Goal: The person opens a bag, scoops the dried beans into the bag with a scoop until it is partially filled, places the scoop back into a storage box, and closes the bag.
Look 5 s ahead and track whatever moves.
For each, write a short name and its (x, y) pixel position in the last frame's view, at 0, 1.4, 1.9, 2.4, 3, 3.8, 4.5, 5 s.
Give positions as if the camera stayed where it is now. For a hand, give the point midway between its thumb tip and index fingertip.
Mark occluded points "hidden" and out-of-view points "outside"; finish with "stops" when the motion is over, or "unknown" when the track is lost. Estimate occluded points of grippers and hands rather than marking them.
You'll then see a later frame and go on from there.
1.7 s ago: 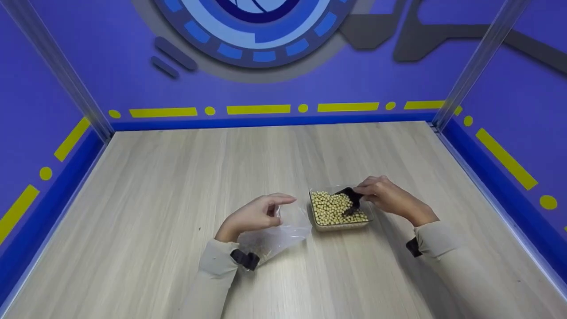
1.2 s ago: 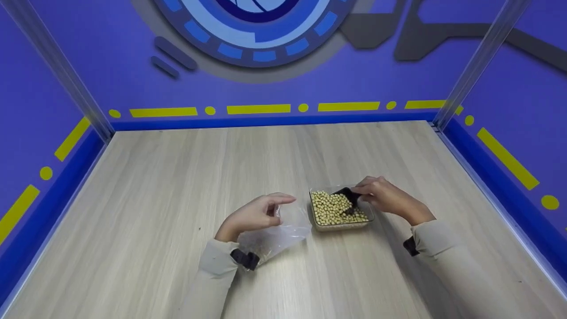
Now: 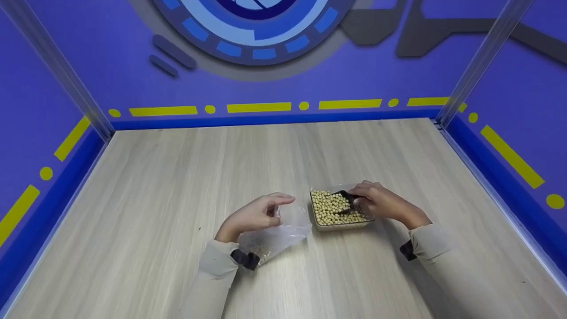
black plastic scoop: (344, 202) (341, 202) (341, 202) (340, 202) (339, 199) (338, 195) (328, 196) (316, 200)

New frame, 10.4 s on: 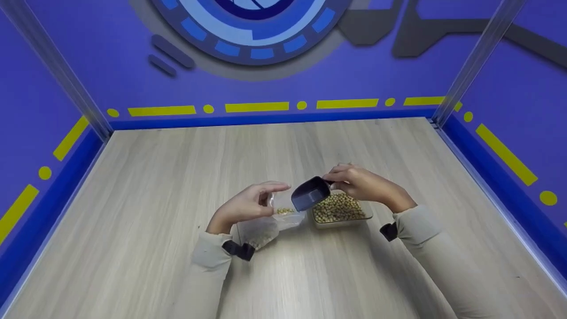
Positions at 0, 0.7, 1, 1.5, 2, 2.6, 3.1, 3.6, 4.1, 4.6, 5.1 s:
black plastic scoop: (312, 192) (330, 185) (338, 184) (354, 185) (360, 191) (362, 193) (358, 198) (357, 199) (351, 199) (348, 200) (344, 202)
right hand: (331, 187) (349, 181) (357, 180) (369, 181) (373, 186) (372, 190) (371, 194) (367, 196) (362, 194) (359, 194) (355, 198)

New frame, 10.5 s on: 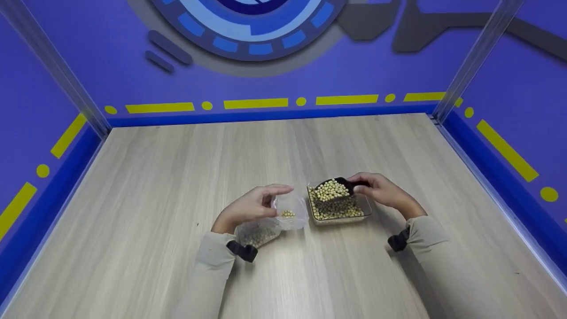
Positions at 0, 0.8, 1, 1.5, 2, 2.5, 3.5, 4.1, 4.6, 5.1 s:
black plastic scoop: (333, 190) (325, 188) (322, 190) (312, 194) (309, 195) stops
right hand: (352, 189) (344, 187) (340, 188) (331, 192) (328, 192) stops

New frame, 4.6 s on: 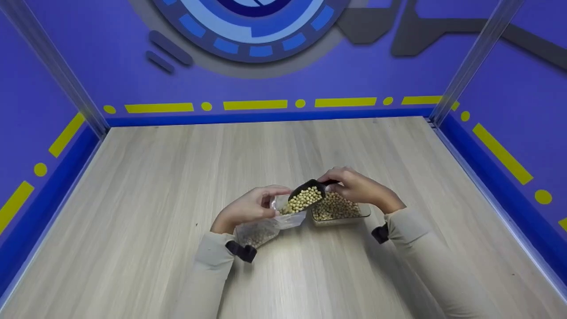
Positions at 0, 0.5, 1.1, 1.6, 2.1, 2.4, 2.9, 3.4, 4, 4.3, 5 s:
black plastic scoop: (307, 195) (306, 195) (306, 195) (306, 195) (309, 194) (312, 191) (322, 189) (336, 186) (349, 183) (353, 184) (354, 186)
right hand: (324, 190) (325, 190) (324, 190) (324, 190) (325, 188) (330, 187) (340, 184) (352, 182) (364, 180) stops

